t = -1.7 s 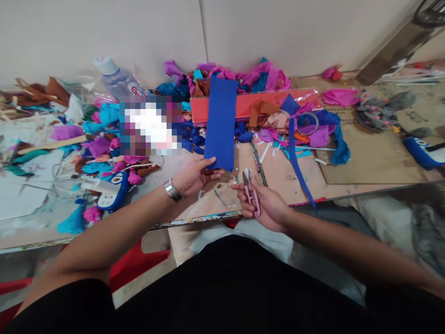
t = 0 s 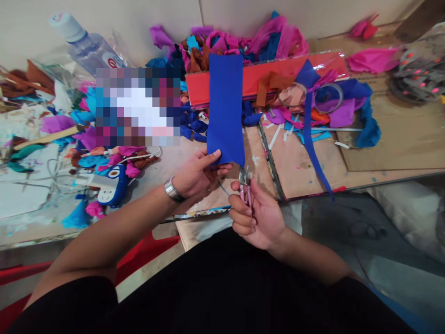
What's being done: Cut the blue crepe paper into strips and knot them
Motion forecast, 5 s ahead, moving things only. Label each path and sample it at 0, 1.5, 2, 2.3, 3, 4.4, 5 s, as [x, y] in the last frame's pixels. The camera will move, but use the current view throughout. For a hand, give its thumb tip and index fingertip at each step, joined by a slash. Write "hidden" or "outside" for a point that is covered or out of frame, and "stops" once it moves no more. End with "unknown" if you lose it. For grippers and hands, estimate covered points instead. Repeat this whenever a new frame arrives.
pink thread snips: [245, 190] [247, 188] [255, 186] [255, 187] [254, 189] stops
left hand: [223, 151]/[224, 156] [224, 153]/[225, 157] [225, 156]/[226, 157] [224, 157]/[228, 159] [222, 160]/[235, 164] [221, 159]/[232, 158] [223, 161]/[233, 155]
right hand: [249, 178]/[236, 189] [249, 179]/[234, 181] [255, 172]/[253, 185] [255, 173]/[253, 186] [253, 174]/[253, 188] [254, 181]/[242, 196] [247, 196]/[246, 191]

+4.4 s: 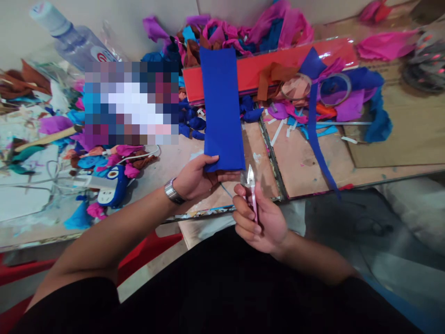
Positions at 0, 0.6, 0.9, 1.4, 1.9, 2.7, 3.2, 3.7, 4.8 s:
blue crepe paper sheet: [222, 110] [225, 113] [226, 116] [223, 117] [224, 121] [221, 125] [218, 126] [217, 126] [220, 130]
left hand: [220, 158]/[232, 156] [223, 160]/[233, 154] [227, 164]/[237, 159] [229, 165]/[237, 160] [232, 171]/[236, 165] [231, 162]/[238, 163] [232, 164]/[234, 159] [234, 163]/[235, 158] [235, 169]/[236, 164]
right hand: [255, 181]/[243, 196] [248, 196]/[247, 190] [250, 188]/[251, 188] [260, 180]/[246, 192] [260, 181]/[250, 192] [258, 180]/[255, 196] stops

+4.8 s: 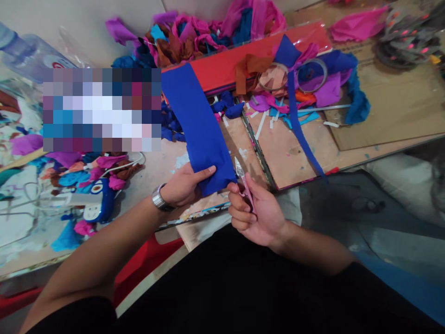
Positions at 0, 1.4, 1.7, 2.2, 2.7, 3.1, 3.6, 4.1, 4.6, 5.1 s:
blue crepe paper sheet: [198, 129] [199, 128] [196, 128] [185, 122] [193, 135] [213, 137] [215, 138] [213, 139] [209, 144] [215, 143]
pink thread snips: [244, 185] [249, 200] [285, 194] [210, 180] [244, 146] [293, 160] [243, 218] [241, 207] [245, 200] [244, 202]
left hand: [219, 167]/[221, 161] [214, 160]/[219, 156] [204, 152]/[215, 149] [185, 141]/[218, 157] [211, 159]/[215, 157] [211, 164]/[213, 157] [203, 156]/[213, 154] [207, 163]/[216, 158] [212, 178]/[217, 168] [194, 143]/[198, 145]
right hand: [244, 173]/[238, 191] [248, 180]/[243, 202] [262, 203]/[265, 210] [206, 191]/[206, 178] [231, 151]/[243, 155] [283, 157]/[283, 161] [241, 208]/[233, 212] [236, 195]/[240, 212] [245, 190]/[248, 210] [236, 203]/[248, 218]

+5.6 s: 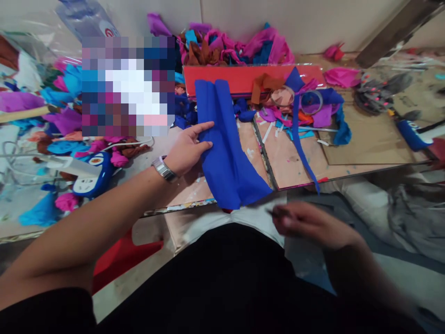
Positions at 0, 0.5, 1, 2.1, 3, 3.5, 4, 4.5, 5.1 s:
blue crepe paper sheet: [226, 145] [225, 152] [228, 137] hidden [233, 134] [229, 137] [229, 138] [227, 138] [225, 138]
pink thread snips: [278, 213] [241, 88] [258, 81] [265, 170] [244, 209] [245, 204] stops
left hand: [216, 145]/[216, 124] [215, 146]/[214, 116] [211, 139]/[207, 109] unknown
right hand: [273, 234]/[285, 242] [227, 103]/[239, 105] [244, 98]/[253, 95] [269, 165]/[254, 163] [242, 201]/[231, 204] [242, 195]/[236, 215] [243, 194]/[240, 211] stops

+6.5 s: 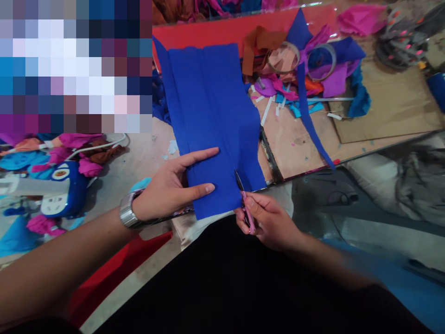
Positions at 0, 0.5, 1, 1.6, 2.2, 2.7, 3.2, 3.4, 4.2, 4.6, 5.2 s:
blue crepe paper sheet: [210, 128] [209, 129] [209, 129] [210, 133] [214, 131] [212, 131] [212, 133] [212, 134] [216, 137] [217, 138] [218, 140]
pink thread snips: [245, 201] [244, 200] [244, 198] [243, 198] [242, 196] [243, 195] [242, 192] [242, 191] [240, 184] [239, 182] [240, 179]
left hand: [215, 189]/[218, 151] [215, 191]/[218, 152] [216, 192]/[218, 151] [215, 195]/[218, 152] [216, 193]/[215, 146] [215, 193]/[213, 144] [216, 198]/[215, 146] [215, 198]/[215, 145] [216, 201]/[217, 146] [215, 202]/[218, 147] [217, 205]/[220, 149]
right hand: [243, 196]/[240, 211] [242, 195]/[240, 211] [242, 192]/[238, 208] [241, 190]/[243, 211] [240, 189]/[242, 207] [239, 188]/[242, 208] [239, 185]/[236, 202] [237, 184]/[234, 200] [237, 181]/[237, 197] [237, 180]/[238, 198] [238, 177]/[240, 197]

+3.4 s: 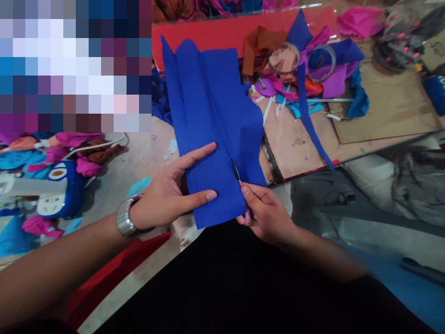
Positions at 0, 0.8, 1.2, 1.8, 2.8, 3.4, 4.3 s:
blue crepe paper sheet: [213, 134] [217, 137] [218, 138] [220, 140] [225, 147] [224, 148] [213, 146]
pink thread snips: [243, 191] [241, 184] [240, 182] [241, 179] [242, 177] [241, 183] [234, 193]
left hand: [217, 198]/[216, 145] [217, 201]/[218, 146] [216, 202]/[219, 147] [218, 205]/[221, 149] [218, 213]/[224, 154] [207, 176]/[210, 139] [212, 180]/[203, 135]
right hand: [239, 184]/[235, 200] [239, 181]/[238, 197] [238, 180]/[239, 198] [240, 177]/[241, 197] [242, 171]/[245, 197] [240, 176]/[240, 196] [235, 190]/[232, 204]

